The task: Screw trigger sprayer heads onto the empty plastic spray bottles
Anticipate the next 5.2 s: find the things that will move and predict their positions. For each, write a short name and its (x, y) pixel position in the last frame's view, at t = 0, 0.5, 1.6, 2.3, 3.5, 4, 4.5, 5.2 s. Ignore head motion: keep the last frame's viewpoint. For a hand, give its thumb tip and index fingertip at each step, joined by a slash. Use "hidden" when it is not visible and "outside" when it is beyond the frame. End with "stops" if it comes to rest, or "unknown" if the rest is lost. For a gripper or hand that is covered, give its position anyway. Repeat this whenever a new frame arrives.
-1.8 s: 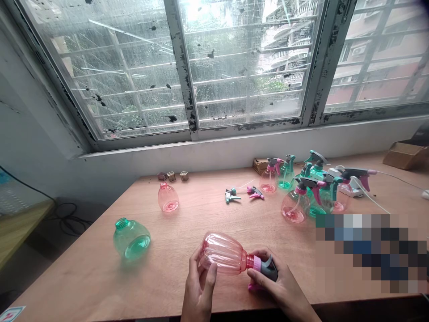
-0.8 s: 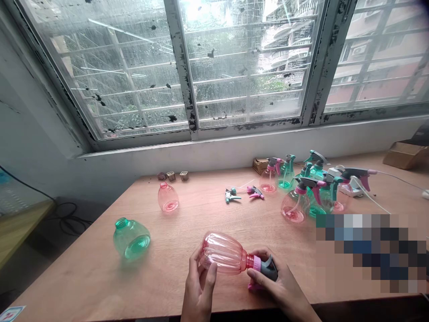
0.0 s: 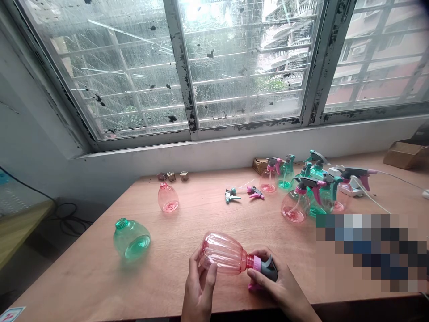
left hand: (212, 260)/(206, 244) (212, 260)/(206, 245) (213, 260)/(206, 244) (213, 259)/(206, 245) (220, 268)/(205, 242) (214, 266)/(203, 246) (217, 270)/(205, 249) (216, 271)/(207, 249)

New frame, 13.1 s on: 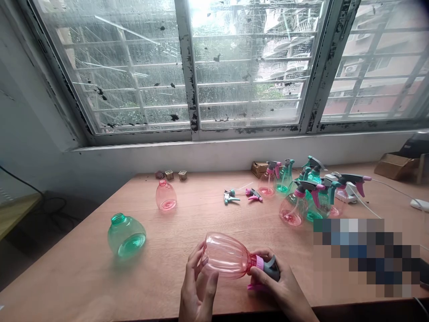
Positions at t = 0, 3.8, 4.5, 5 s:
left hand: (212, 268)/(204, 251) (216, 256)/(201, 243) (223, 265)/(210, 238) (223, 263)/(209, 238)

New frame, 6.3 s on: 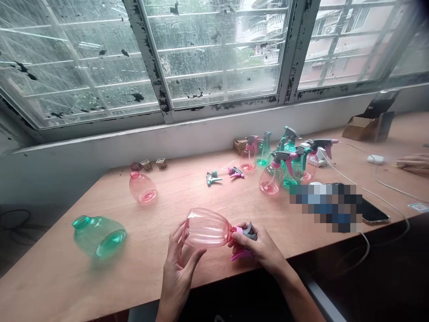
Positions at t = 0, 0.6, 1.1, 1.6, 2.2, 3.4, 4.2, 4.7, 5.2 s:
translucent pink bottle: (208, 228) (208, 229) (209, 230) (209, 231) (202, 254) (239, 165) (250, 172) (252, 175) (252, 175)
pink and grey sprayer head: (245, 236) (246, 236) (247, 235) (248, 235) (244, 249) (247, 139) (251, 145) (259, 152) (259, 152)
translucent green bottle: (100, 236) (100, 236) (100, 236) (100, 236) (100, 236) (100, 236) (100, 236) (100, 236) (109, 237)
left hand: (201, 245)/(188, 223) (202, 245)/(187, 223) (201, 247)/(189, 225) (200, 247)/(188, 227) (183, 245)/(182, 226) (198, 240)/(198, 223) (209, 247)/(213, 235) (117, 220)/(130, 217) (115, 221)/(103, 224)
right hand: (232, 234)/(233, 238) (232, 234)/(234, 238) (233, 233)/(234, 237) (235, 231)/(237, 235) (232, 250)/(232, 249) (243, 142)/(246, 141) (251, 153)/(254, 149) (240, 148)/(245, 139) (203, 184)/(202, 177)

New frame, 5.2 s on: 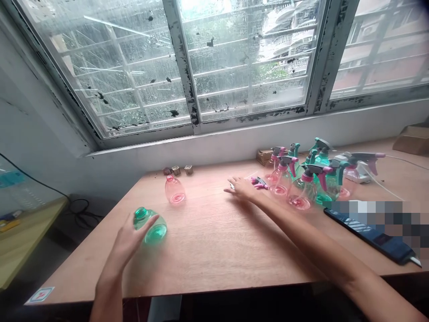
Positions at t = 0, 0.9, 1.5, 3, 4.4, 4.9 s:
translucent green bottle: (151, 226) (219, 234) (217, 229) (239, 238) (241, 230) (242, 231)
teal and grey sprayer head: (234, 186) (269, 244) (307, 225) (279, 246) (283, 242) (283, 242)
left hand: (158, 212)/(148, 214) (229, 244)/(214, 217) (222, 238)/(208, 214) (241, 246)/(229, 223) (234, 245)/(224, 223) (235, 246)/(225, 219)
right hand: (228, 189)/(227, 183) (268, 256)/(259, 238) (315, 214)/(302, 214) (277, 232)/(266, 228) (277, 237)/(273, 237) (276, 238)/(270, 233)

